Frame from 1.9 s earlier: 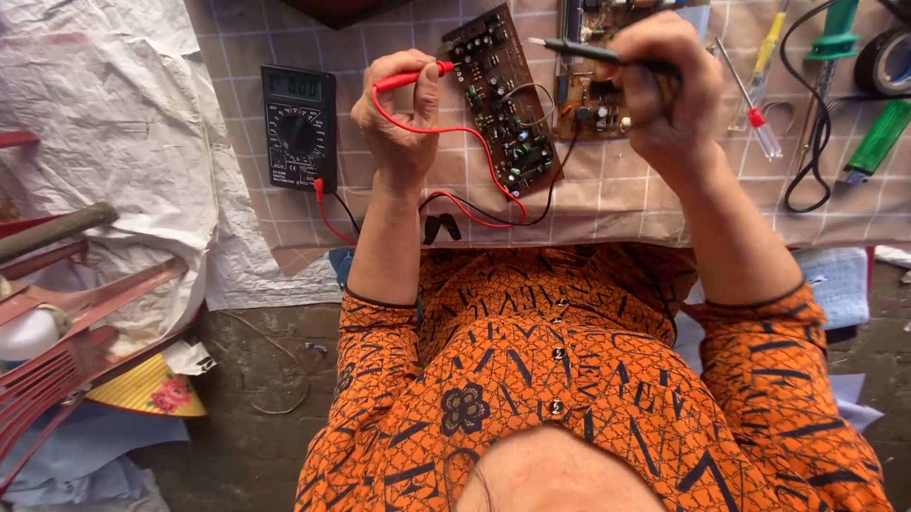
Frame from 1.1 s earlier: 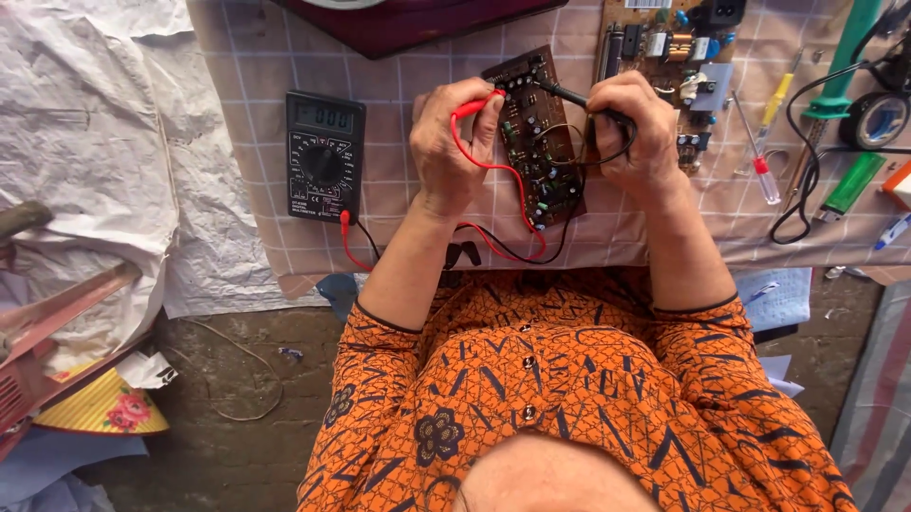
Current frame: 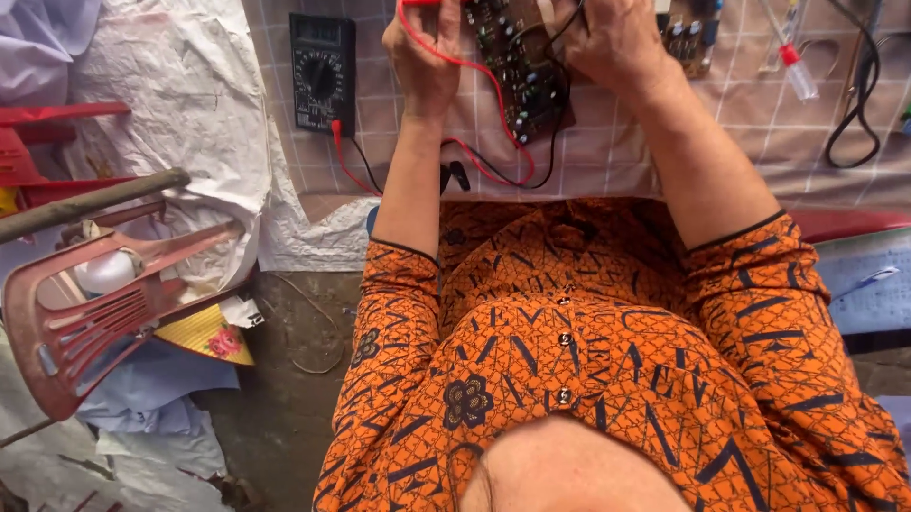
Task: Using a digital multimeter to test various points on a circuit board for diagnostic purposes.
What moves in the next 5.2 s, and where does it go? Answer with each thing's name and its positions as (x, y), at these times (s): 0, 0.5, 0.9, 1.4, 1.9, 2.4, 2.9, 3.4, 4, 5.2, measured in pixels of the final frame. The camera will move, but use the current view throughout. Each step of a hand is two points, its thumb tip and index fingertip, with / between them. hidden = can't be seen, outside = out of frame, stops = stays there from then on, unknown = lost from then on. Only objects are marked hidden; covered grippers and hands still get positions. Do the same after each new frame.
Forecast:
red multimeter probe: (423, 1) outside outside outside outside outside stops

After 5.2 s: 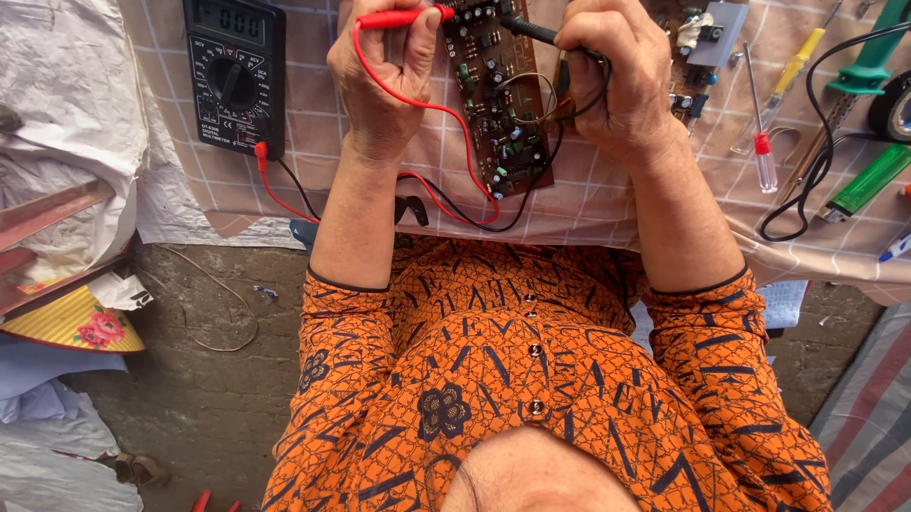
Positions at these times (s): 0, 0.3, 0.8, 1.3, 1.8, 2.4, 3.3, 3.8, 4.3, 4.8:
red multimeter probe: (403, 17) (407, 18) (404, 23) (406, 26) (414, 43) (417, 38) (418, 37) (419, 33) (396, 47) (394, 42)
black multimeter probe: (548, 36) (542, 39) (539, 41) (540, 42) (543, 39) (542, 41) (529, 47) (528, 43) (541, 42) (538, 42)
left hand: (430, 12)/(419, 8) (432, 13)/(420, 8) (429, 16)/(417, 11) (431, 19)/(422, 15) (436, 26)/(434, 38) (442, 30)/(436, 28) (443, 30)/(435, 26) (446, 31)/(431, 28) (415, 33)/(413, 47) (414, 27)/(404, 42)
right hand: (579, 48)/(564, 40) (567, 51)/(555, 43) (569, 54)/(551, 48) (568, 57)/(555, 48) (568, 48)/(558, 46) (571, 56)/(559, 52) (546, 72)/(536, 63) (547, 57)/(538, 57) (566, 48)/(553, 44) (556, 52)/(548, 46)

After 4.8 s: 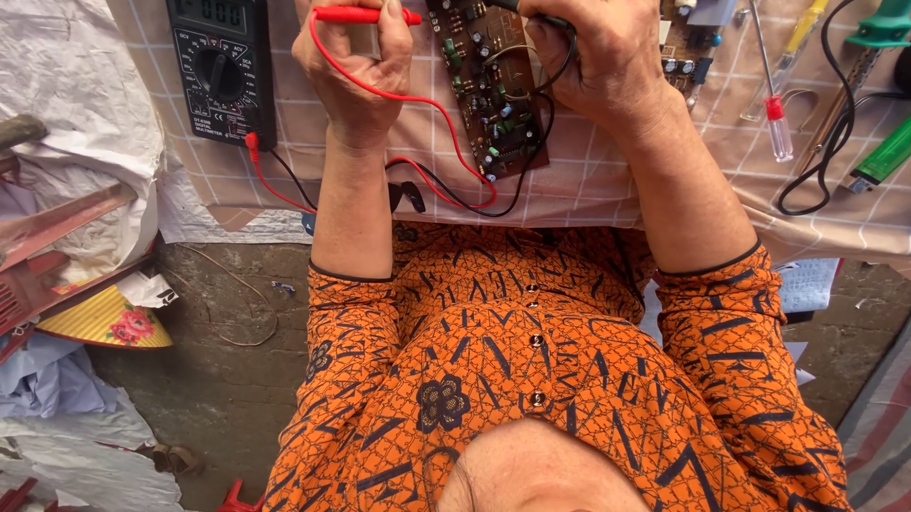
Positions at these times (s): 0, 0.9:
red multimeter probe: (366, 16) (393, 28)
left hand: outside/(376, 15) (413, 10)/(407, 21)

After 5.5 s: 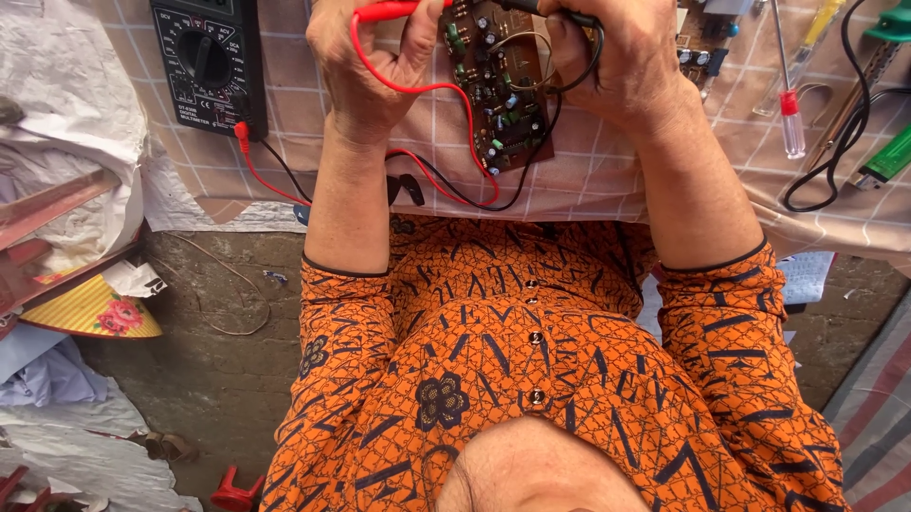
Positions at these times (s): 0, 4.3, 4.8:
red multimeter probe: (400, 9) (418, 37) (420, 31)
left hand: outside/(406, 3) (455, 30)/(444, 46) (453, 28)/(440, 46)

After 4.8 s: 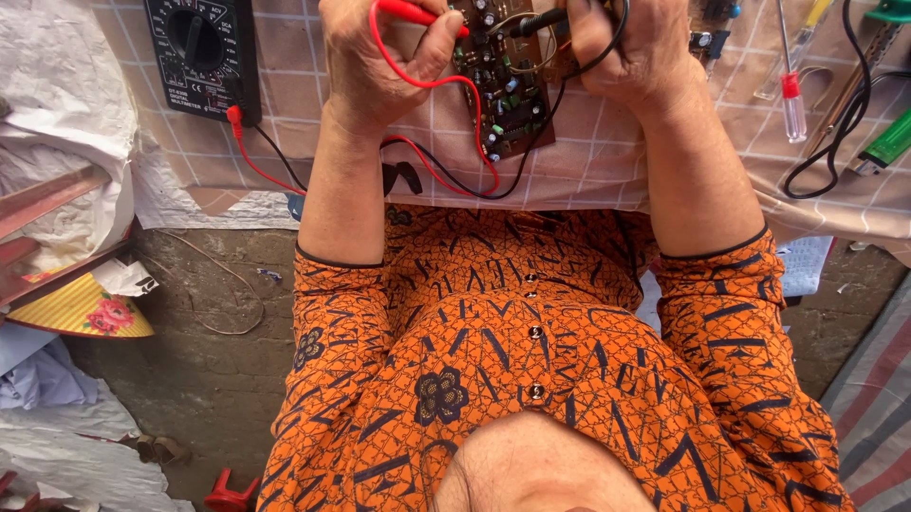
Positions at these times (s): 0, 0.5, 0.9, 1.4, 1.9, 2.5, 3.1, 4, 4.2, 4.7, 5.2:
red multimeter probe: (420, 16) (416, 38) (412, 59) (434, 80) (434, 87) (451, 90) (450, 86) (456, 91) (455, 89) (447, 96) (458, 96)
black multimeter probe: hidden (606, 40) (606, 52) (585, 71) (589, 84) (590, 79) (587, 78) (580, 85) (583, 83) (602, 91) (583, 94)

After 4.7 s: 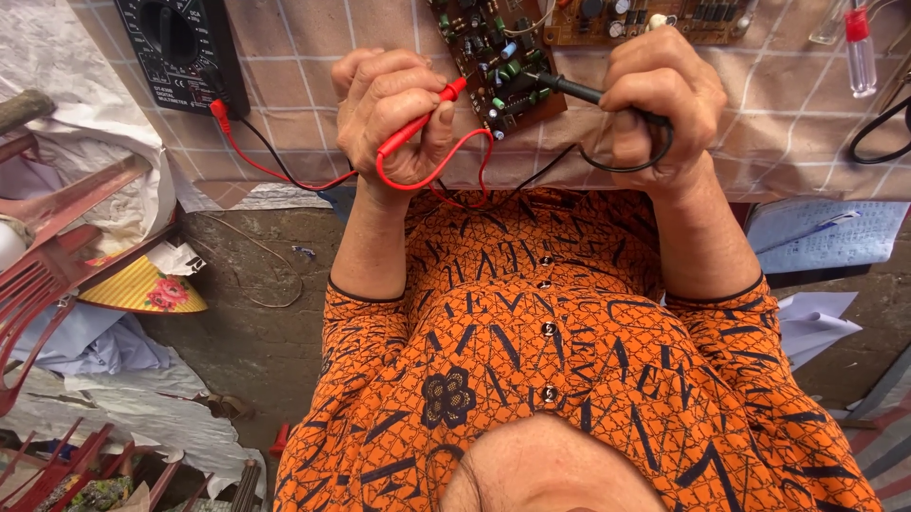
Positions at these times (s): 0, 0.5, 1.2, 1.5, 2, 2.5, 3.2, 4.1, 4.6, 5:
black multimeter probe: (595, 97) (574, 102) (566, 103) (555, 102) (556, 98) (586, 107) (602, 101) (606, 100) (603, 100) (610, 97)
left hand: (444, 100)/(439, 101) (460, 105)/(453, 106) (464, 110)/(458, 109) (466, 111)/(460, 108) (463, 107)/(457, 105) (460, 110)/(453, 109) (466, 109)/(455, 107) (447, 96)/(437, 104) (451, 99)/(443, 106) (451, 102)/(444, 110)
right hand: (618, 103)/(603, 101) (593, 117)/(581, 107) (584, 122)/(572, 106) (573, 124)/(566, 107) (574, 113)/(567, 101) (603, 103)/(596, 108) (623, 101)/(612, 97) (626, 98)/(618, 97) (623, 95)/(614, 97) (629, 92)/(620, 92)

